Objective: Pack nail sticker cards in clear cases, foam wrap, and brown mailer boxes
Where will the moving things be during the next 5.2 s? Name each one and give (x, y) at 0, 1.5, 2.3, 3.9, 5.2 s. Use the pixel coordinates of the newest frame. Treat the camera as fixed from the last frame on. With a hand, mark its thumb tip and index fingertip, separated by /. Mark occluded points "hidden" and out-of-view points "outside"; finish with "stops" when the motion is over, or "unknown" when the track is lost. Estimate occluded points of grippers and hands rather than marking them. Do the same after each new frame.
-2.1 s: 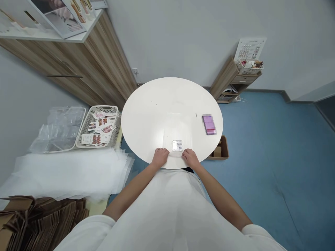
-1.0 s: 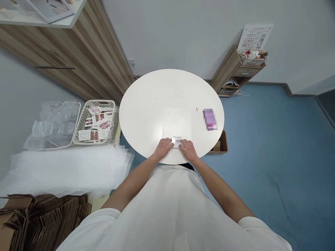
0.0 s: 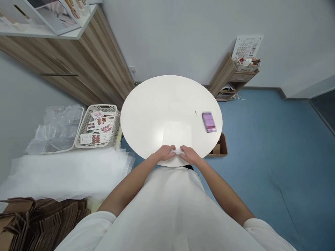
white foam wrap sheet: (177, 137) (179, 137) (176, 137) (168, 138) (167, 138)
left hand: (175, 154)/(175, 151) (170, 147)/(174, 141) (175, 151)/(178, 144) (166, 152)/(159, 147) unknown
right hand: (181, 155)/(182, 153) (183, 142)/(183, 143) (186, 145)/(189, 142) (177, 150)/(175, 141) (176, 151)/(174, 143)

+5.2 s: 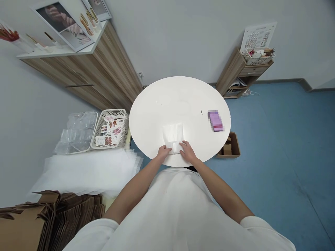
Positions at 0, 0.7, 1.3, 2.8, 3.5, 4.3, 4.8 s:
white foam wrap sheet: (173, 139) (176, 140) (176, 139) (177, 139) (175, 139) (140, 123) (139, 123)
right hand: (182, 152)/(179, 144) (181, 149)/(179, 144) (181, 150)/(179, 143) (182, 141)/(182, 140) (180, 143)/(179, 137) (140, 128)/(143, 121) (141, 128)/(145, 122)

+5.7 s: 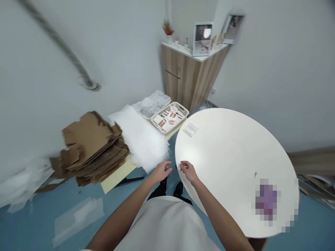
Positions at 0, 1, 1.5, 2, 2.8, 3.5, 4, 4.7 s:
brown cardboard mailer box: (87, 137) (85, 139) (86, 139) (87, 138) (85, 136) (102, 137) (176, 147) (219, 177)
left hand: (172, 169)/(172, 163) (88, 159)/(86, 154) (90, 159)/(89, 153) (87, 160)/(89, 154) (79, 161)/(85, 159) (93, 166)/(87, 155) (162, 166)/(158, 153) (204, 176)/(202, 166)
right hand: (181, 166)/(180, 163) (100, 143)/(101, 137) (105, 128)/(108, 130) (107, 128)/(108, 128) (98, 157)/(103, 156) (113, 137)/(118, 127) (200, 169)/(203, 158) (242, 201)/(242, 194)

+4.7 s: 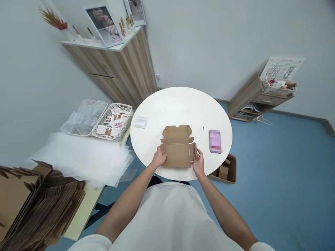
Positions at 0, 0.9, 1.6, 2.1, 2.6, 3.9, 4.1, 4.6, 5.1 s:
left hand: (166, 154)/(162, 148) (164, 153)/(163, 144) (170, 162)/(176, 148) (171, 162)/(177, 146) (161, 165)/(154, 152) (167, 159)/(164, 153) (172, 170)/(166, 148) (172, 169)/(168, 147) (174, 170)/(169, 148)
right hand: (195, 154)/(197, 149) (194, 148)/(197, 139) (193, 144)/(190, 139) (185, 162)/(186, 146) (184, 165)/(184, 147) (181, 170)/(180, 150) (181, 170)/(180, 149) (193, 162)/(198, 152) (189, 159)/(189, 153)

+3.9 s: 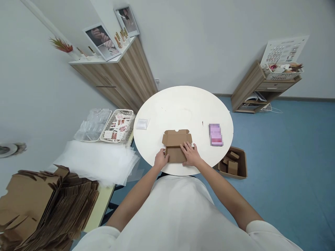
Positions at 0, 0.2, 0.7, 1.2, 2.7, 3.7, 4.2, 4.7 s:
white foam wrap sheet: (142, 124) (142, 124) (142, 124) (142, 124) (142, 124) (142, 124) (146, 132) (177, 140)
brown cardboard mailer box: (177, 146) (177, 146) (178, 146) (177, 145) (180, 141) (178, 139) stops
left hand: (168, 155)/(165, 150) (173, 165)/(166, 145) (174, 164)/(169, 144) (176, 165)/(169, 145) (171, 155)/(169, 149) (138, 127)/(137, 123) (141, 134)/(142, 132) (170, 146)/(171, 141)
right hand: (183, 165)/(181, 145) (183, 165)/(180, 145) (194, 156)/(199, 146) (188, 153)/(189, 147) (191, 155)/(192, 151) (145, 126)/(150, 123) (150, 133)/(151, 130) (181, 146)/(181, 139)

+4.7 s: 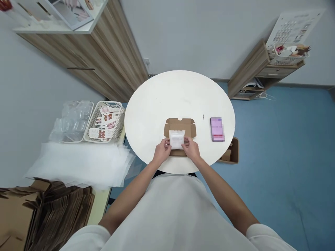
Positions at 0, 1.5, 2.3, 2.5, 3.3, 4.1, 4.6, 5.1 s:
white foam wrap sheet: (177, 139) (172, 150) (172, 150) hidden hidden hidden hidden hidden
brown cardboard mailer box: (180, 136) (180, 136) (172, 146) stops
left hand: (170, 147)/(170, 140) (156, 136)/(159, 135) (152, 140)/(163, 140) (163, 149)/(165, 143) (160, 158)/(162, 147) (159, 145)/(159, 137) (159, 146)/(160, 140) (158, 143)/(161, 141)
right hand: (182, 146)/(182, 138) (191, 139)/(191, 136) (194, 142)/(186, 140) (182, 151)/(181, 145) (184, 157)/(185, 149) (183, 144)/(182, 149) (184, 143)/(183, 144) (185, 146)/(184, 140)

